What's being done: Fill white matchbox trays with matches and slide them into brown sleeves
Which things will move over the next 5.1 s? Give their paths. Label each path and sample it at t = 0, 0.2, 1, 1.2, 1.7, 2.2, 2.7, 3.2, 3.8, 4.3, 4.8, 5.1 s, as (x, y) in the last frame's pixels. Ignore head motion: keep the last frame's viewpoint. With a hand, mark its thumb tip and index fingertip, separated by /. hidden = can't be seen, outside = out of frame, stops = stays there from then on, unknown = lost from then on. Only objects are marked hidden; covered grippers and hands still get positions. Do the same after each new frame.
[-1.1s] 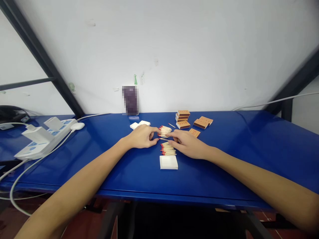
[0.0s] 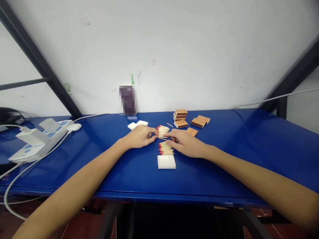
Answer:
bunch of red-tipped matches: (166, 149) (166, 149) (166, 149) (166, 149) (166, 149) (166, 149) (166, 149) (165, 147) (164, 145) (163, 144) stops
left hand: (155, 138)/(156, 138) (156, 137)/(157, 137) (153, 137)/(157, 137) (153, 139)/(157, 140) (153, 141)/(158, 139) (154, 140)/(157, 138) (154, 139)/(157, 138) (156, 141)/(158, 141) (163, 151)/(159, 142) (164, 153)/(160, 143) (164, 148)/(159, 144) (163, 147)/(159, 145)
right hand: (167, 140)/(163, 141) (167, 141)/(162, 140) (168, 140)/(162, 138) (167, 140)/(162, 138) (168, 141)/(162, 138) (169, 140)/(164, 140) (172, 136)/(165, 137) (166, 145)/(161, 137) (165, 151)/(162, 143) (166, 148)/(163, 142) stops

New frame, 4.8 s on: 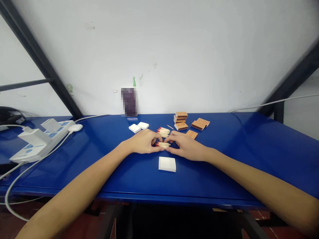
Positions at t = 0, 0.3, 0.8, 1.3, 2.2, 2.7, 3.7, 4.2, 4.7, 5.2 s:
white matchbox tray: (167, 164) (167, 164) (167, 164) (167, 164) (167, 164) (164, 154) (163, 153) (163, 153) (165, 156) (166, 156)
bunch of red-tipped matches: (163, 145) (163, 144) (164, 143) (164, 143) (166, 143) (169, 143) (167, 142) (170, 137) (165, 150) (166, 153)
left hand: (164, 149)/(160, 146) (164, 149)/(159, 147) (163, 147)/(160, 146) (164, 147)/(160, 147) (168, 162)/(162, 149) (168, 163)/(167, 151) (164, 157)/(158, 146) (163, 157)/(158, 148) (160, 160)/(156, 151) (162, 161)/(157, 152)
right hand: (166, 148)/(164, 146) (166, 148)/(165, 146) (165, 146)/(161, 142) (165, 146)/(163, 145) (167, 145)/(163, 145) (169, 143)/(167, 145) (169, 144)/(165, 144) (174, 138)/(170, 139) (168, 151)/(165, 153) (167, 155)/(164, 157)

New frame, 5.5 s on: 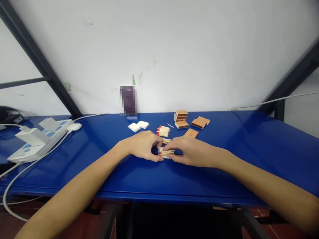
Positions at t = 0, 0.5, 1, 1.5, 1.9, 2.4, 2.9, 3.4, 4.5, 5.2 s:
left hand: (163, 160)/(156, 151) (163, 158)/(158, 151) (163, 156)/(158, 152) (162, 155)/(157, 152) (162, 155)/(162, 152) (166, 161)/(163, 153) (160, 140)/(160, 140) (158, 140)/(160, 141) (165, 143)/(165, 140) (164, 141)/(162, 144)
right hand: (169, 156)/(164, 157) (175, 149)/(172, 152) (169, 150)/(170, 153) (173, 159)/(172, 154) (172, 152)/(170, 155) (168, 152)/(171, 156) (171, 141)/(164, 139) (167, 142)/(162, 140) (170, 142)/(171, 144) (167, 141)/(169, 142)

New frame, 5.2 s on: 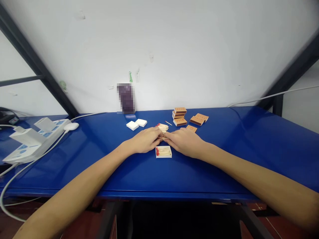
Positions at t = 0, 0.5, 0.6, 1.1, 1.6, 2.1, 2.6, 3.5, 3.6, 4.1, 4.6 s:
white matchbox tray: (163, 152) (163, 152) (163, 152) (163, 152) (163, 152) (164, 152) (164, 152) (165, 148) (163, 145) (167, 147) (166, 145)
bunch of red-tipped matches: (163, 151) (163, 151) (163, 151) (163, 151) (163, 151) (164, 151) (164, 151) (165, 147) (163, 144) (167, 146) (166, 144)
small bunch of red-tipped matches: (163, 138) (165, 137) (163, 137) (165, 149) (163, 149) (163, 149) hidden hidden hidden hidden hidden
brown matchbox sleeve: (191, 129) (191, 129) (191, 129) (191, 129) (191, 129) (191, 129) (191, 129) (191, 129) (190, 130) (186, 134) (177, 140)
left hand: (162, 139)/(160, 141) (164, 138)/(162, 140) (161, 131)/(162, 136) (154, 141)/(154, 146) (157, 145)/(158, 144) (158, 150)/(160, 145) (163, 150)/(160, 148) (162, 156)/(156, 147) (160, 152)/(155, 145) (167, 157)/(159, 145) (165, 152)/(155, 144)
right hand: (165, 139)/(168, 139) (168, 137)/(168, 137) (168, 138)/(169, 140) (165, 149)/(171, 153) (170, 147)/(171, 149) (168, 149)/(172, 153) (167, 150)/(168, 151) (173, 138)/(175, 142) (174, 136)/(175, 139) (182, 125)/(180, 128) (180, 143)/(172, 139)

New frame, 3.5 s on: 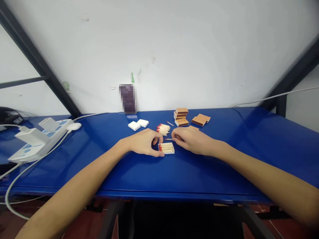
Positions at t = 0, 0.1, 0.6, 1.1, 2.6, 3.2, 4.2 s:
white matchbox tray: (166, 149) (165, 145) (169, 147) (167, 145) (161, 144) (162, 145) hidden
bunch of red-tipped matches: (166, 147) (165, 144) (169, 146) (167, 144) (161, 143) (162, 144) hidden
brown matchbox sleeve: (194, 127) (193, 129) (188, 134) (180, 140) (175, 142) (175, 143) (185, 119)
left hand: (164, 156)/(158, 147) (162, 152)/(156, 146) (169, 158)/(161, 145) (167, 152)/(157, 144) (160, 151)/(152, 144) (163, 152)/(154, 146) (154, 126)/(153, 125)
right hand: (175, 139)/(177, 142) (176, 136)/(177, 139) (184, 125)/(182, 128) (182, 144)/(174, 140) (178, 147)/(171, 141) (177, 149)/(171, 143) (184, 122)/(179, 115)

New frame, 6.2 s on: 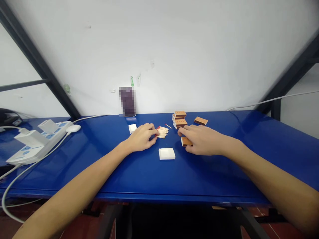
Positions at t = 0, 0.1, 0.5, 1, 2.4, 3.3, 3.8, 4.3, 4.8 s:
small bunch of red-tipped matches: hidden hidden hidden (161, 138) (160, 139) (163, 142) (164, 144) stops
right hand: (187, 144)/(182, 139) (183, 140)/(176, 136) (171, 141)/(160, 140) (169, 142)/(163, 143) (168, 143)/(161, 143) (171, 140)/(164, 142) (169, 143)/(164, 146) (173, 142)/(161, 142) (172, 143)/(161, 143)

